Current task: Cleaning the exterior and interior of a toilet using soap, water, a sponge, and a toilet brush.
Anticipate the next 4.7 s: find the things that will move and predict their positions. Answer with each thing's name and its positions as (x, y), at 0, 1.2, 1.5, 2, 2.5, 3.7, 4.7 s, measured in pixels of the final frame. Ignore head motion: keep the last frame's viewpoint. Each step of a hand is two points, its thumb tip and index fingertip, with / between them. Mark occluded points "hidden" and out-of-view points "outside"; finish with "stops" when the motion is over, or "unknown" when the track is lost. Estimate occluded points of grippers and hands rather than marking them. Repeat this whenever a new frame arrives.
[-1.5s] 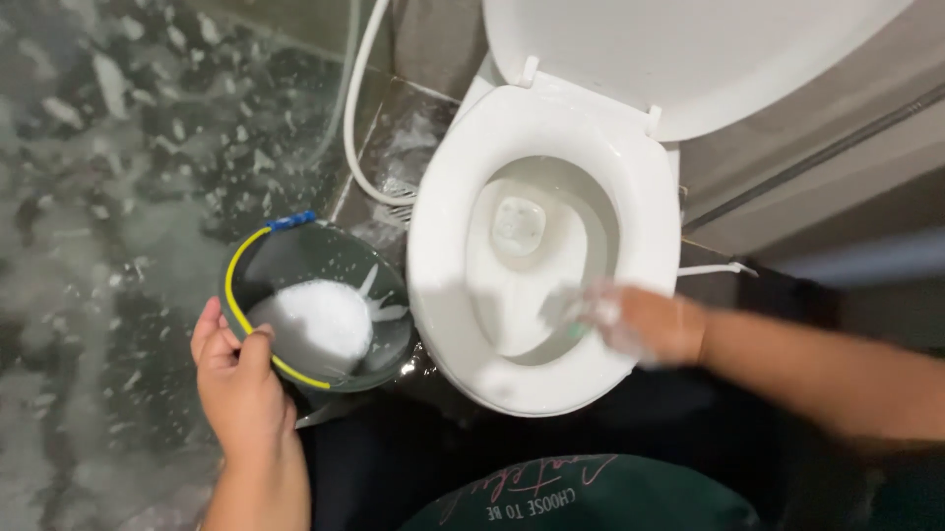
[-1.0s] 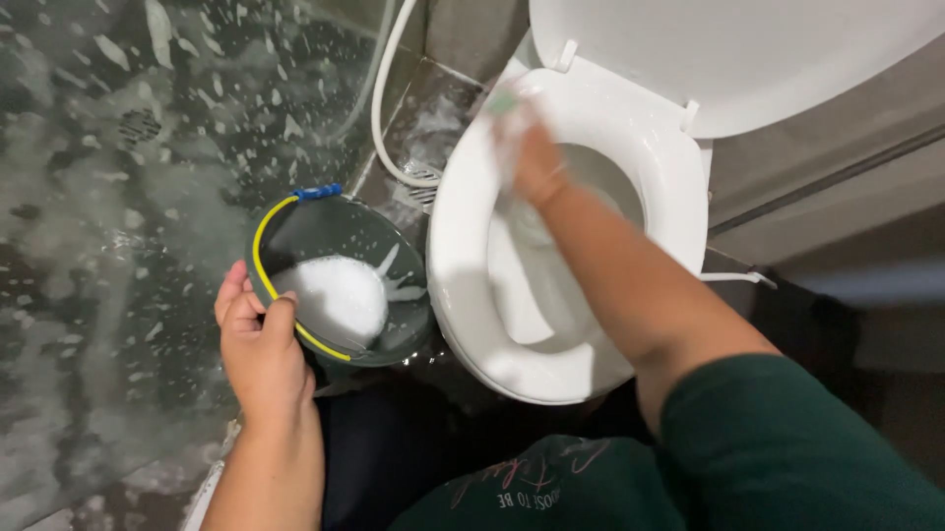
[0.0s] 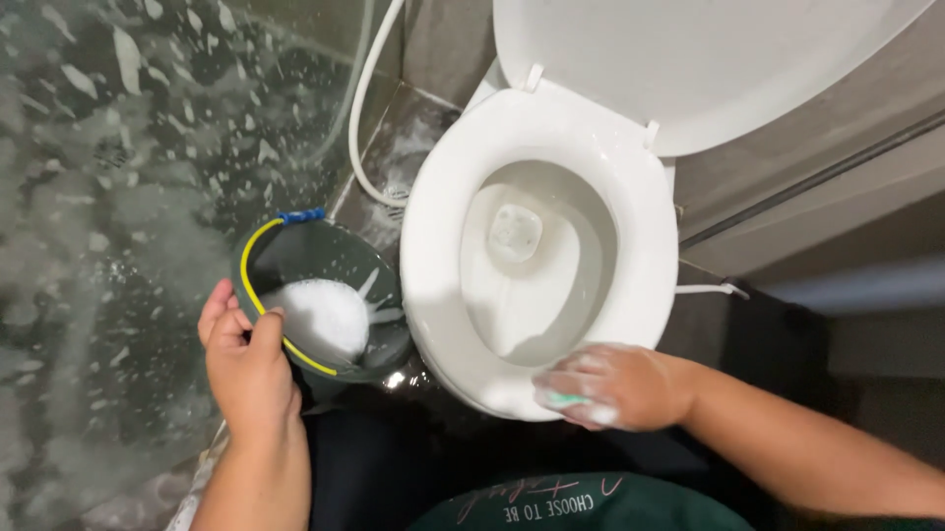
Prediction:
dark green bucket with yellow handle: (323, 299) (293, 293) (279, 305) (285, 318) (300, 314) (304, 314) (313, 307)
green sponge: (563, 397) outside (310, 285) (337, 360) hidden (502, 51) (844, 37)
white toilet seat: (537, 251) outside outside stops
left hand: (273, 311)/(272, 324) (249, 309)/(242, 331) (241, 318)/(230, 340) (251, 331)/(242, 345) (258, 330)/(255, 346) (261, 321)/(255, 342) (268, 313)/(260, 330)
right hand: (579, 418)/(552, 396) (584, 1)/outside (338, 283)/(289, 271) (307, 337)/(291, 334) outside (513, 67)/(526, 63) (811, 70)/(841, 62)

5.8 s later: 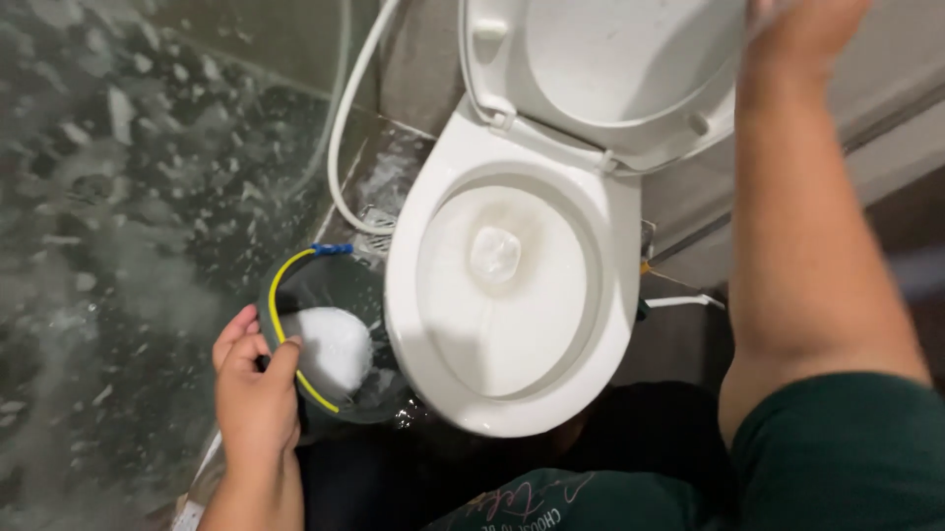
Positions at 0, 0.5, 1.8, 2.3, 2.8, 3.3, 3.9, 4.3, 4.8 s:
dark green bucket with yellow handle: (334, 333) (327, 358) (305, 352) (340, 338) (336, 345) (345, 353) (382, 343) (401, 338) (412, 335)
green sponge: hidden (359, 301) (384, 259) (397, 220) (436, 106) (424, 198) (448, 237) (582, 410) (567, 406)
left hand: (291, 340)/(278, 363) (294, 349)/(281, 362) (269, 389)/(266, 406) (309, 362)/(308, 371) (323, 365)/(316, 380) (326, 372)/(316, 382) (347, 363)/(342, 366) (364, 354)/(361, 353) (366, 349)/(362, 351)
right hand: outside (396, 325)/(377, 300) (399, 238)/(384, 232) (418, 218)/(384, 214) (469, 109)/(437, 86) (454, 212)/(442, 209) (475, 276)/(455, 254) (593, 439)/(574, 427) (571, 433)/(545, 420)

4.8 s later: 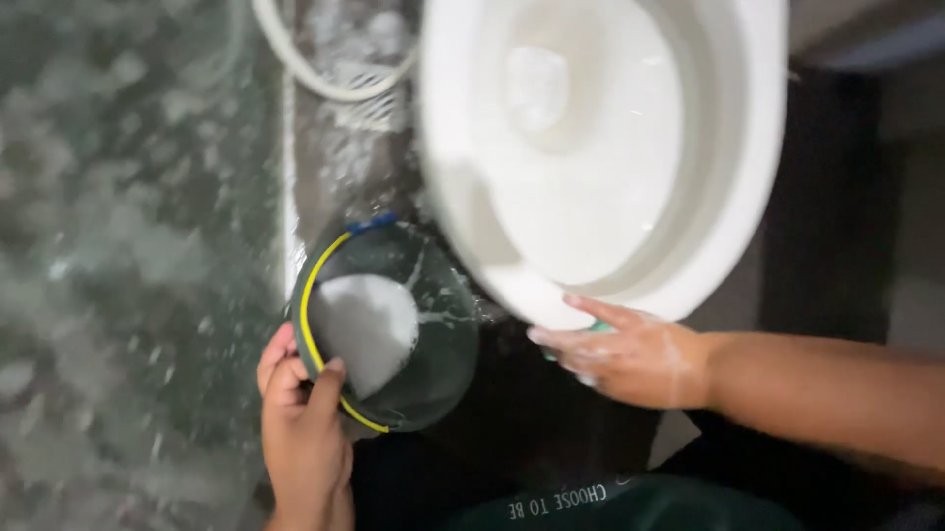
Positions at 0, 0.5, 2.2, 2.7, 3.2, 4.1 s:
dark green bucket with yellow handle: (387, 324) (404, 304) hidden hidden (358, 371) (578, 350)
green sponge: (601, 327) (636, 346) outside (794, 119) (726, 225) hidden
left hand: (338, 366)/(332, 375) (347, 341)/(344, 345) unknown
right hand: (609, 361)/(577, 349) (650, 363)/(648, 350) outside (791, 152)/(795, 101) (726, 229)/(732, 209) (580, 334)/(563, 327)

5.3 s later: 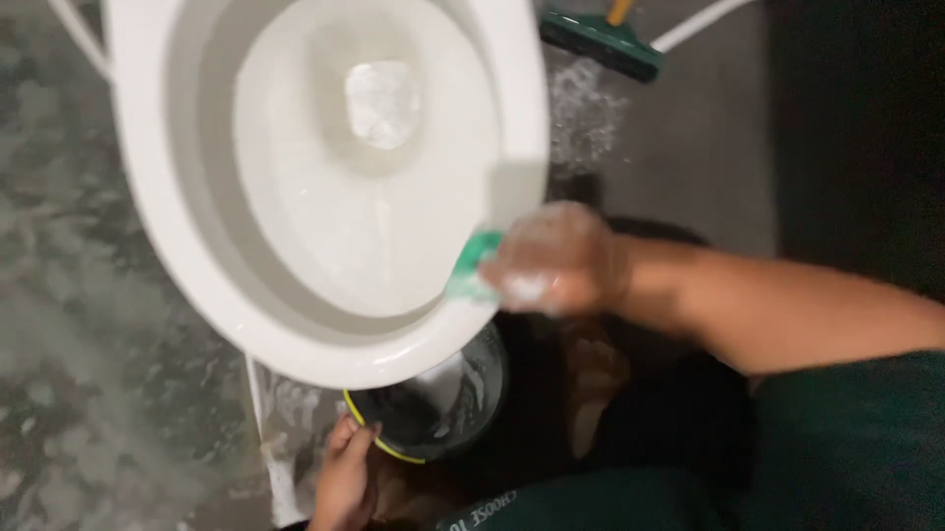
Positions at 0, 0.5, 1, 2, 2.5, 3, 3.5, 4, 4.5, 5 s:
dark green bucket with yellow handle: (431, 404) (436, 396) (450, 400) (415, 374) (418, 377) (380, 389) (366, 401) (374, 370) (392, 344) (370, 338)
green sponge: (474, 264) (444, 262) (411, 218) (330, 110) outside (462, 315) (455, 260) (446, 185) (284, 30) (427, 164)
left hand: (380, 425)/(383, 409) (387, 423)/(388, 437) (408, 432)/(398, 434) (377, 432)/(374, 429) (380, 433)/(378, 431) (348, 440)/(350, 444) (325, 468)/(318, 470) (338, 439)/(345, 440) (368, 405)/(367, 410) (308, 375)/(291, 378)
right hand: (481, 295)/(489, 275) (395, 303)/(416, 284) (407, 379)/(407, 365) (183, 159)/(183, 157) (359, 6)/outside (358, 414)/(341, 397) (403, 399)/(404, 389) (277, 337)/(277, 322) (105, 190)/(127, 164) (293, 338)/(256, 286)

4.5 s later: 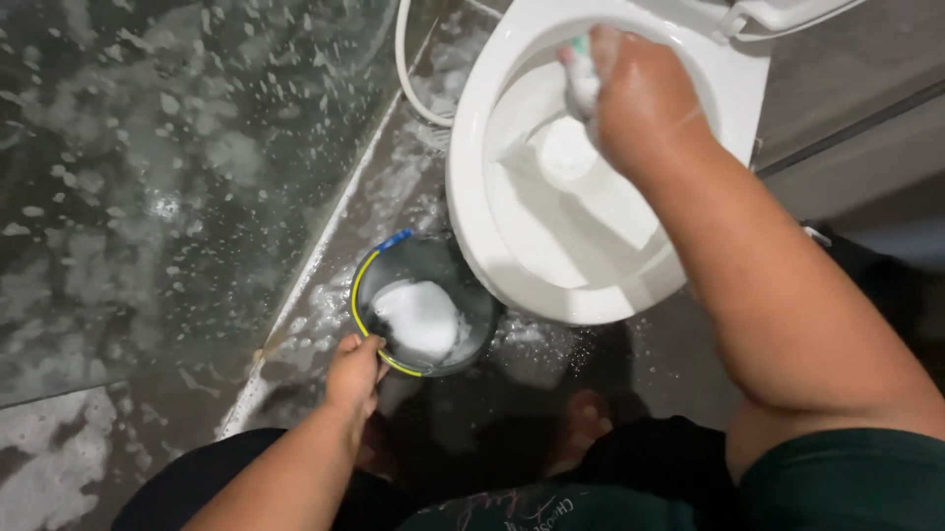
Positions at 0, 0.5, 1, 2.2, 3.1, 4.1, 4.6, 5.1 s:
dark green bucket with yellow handle: (424, 305) (423, 289) (378, 270) stops
green sponge: (580, 53) (601, 198) (401, 258) stops
white toilet brush: (817, 235) (817, 235) (817, 235) (744, 251) (784, 206) (549, 202) (552, 228) (559, 240)
left hand: (380, 340)/(375, 344) (363, 279)/(339, 271) (682, 335)/(707, 267) (762, 319)/(798, 258) (745, 331)/(789, 250) (379, 215)/(332, 137) (376, 216)/(333, 139) (384, 213)/(344, 134)
right hand: (565, 56)/(595, 57) (630, 226)/(639, 180) (611, 356)/(589, 336) (703, 242)/(706, 247) (735, 273)/(744, 257) (583, 218)/(574, 188) (591, 237)/(576, 225) (608, 248)/(598, 257)

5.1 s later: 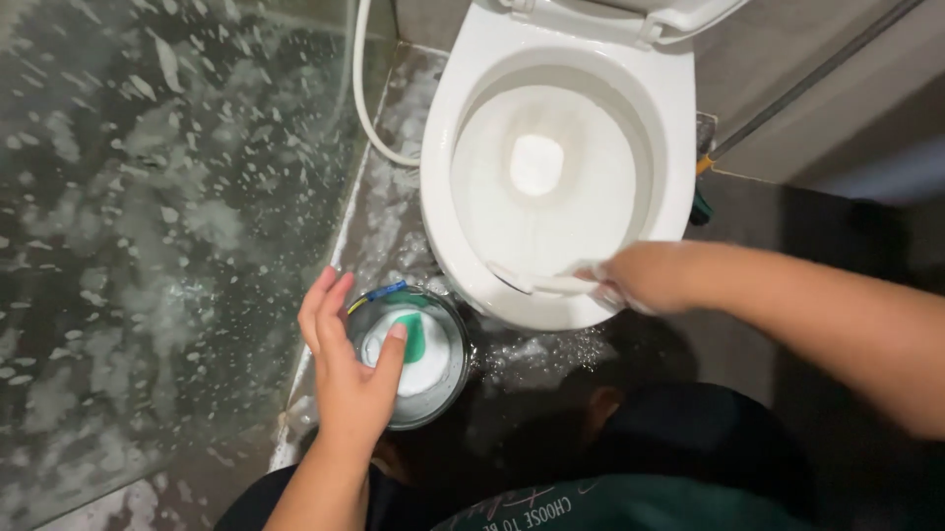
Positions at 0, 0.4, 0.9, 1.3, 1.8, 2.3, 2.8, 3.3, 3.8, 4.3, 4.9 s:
white toilet brush: (554, 283) (479, 182) (481, 184) (548, 284) (592, 282) (537, 215) (517, 179) (641, 157) (614, 155) (643, 209) (641, 144)
left hand: (397, 328)/(345, 278) (409, 328)/(362, 282) (476, 379)/(454, 306) (481, 371)/(462, 299) (487, 360)/(477, 294) (498, 367)/(487, 300) stops
right hand: (598, 278)/(593, 286) (509, 205)/(504, 181) (510, 208)/(504, 187) (596, 288)/(573, 262) (624, 292)/(615, 272) (576, 230)/(578, 213) (563, 198)/(547, 169) (700, 181)/(701, 172) (680, 206)/(656, 165) (680, 229)/(647, 213) (653, 151)/(627, 100)

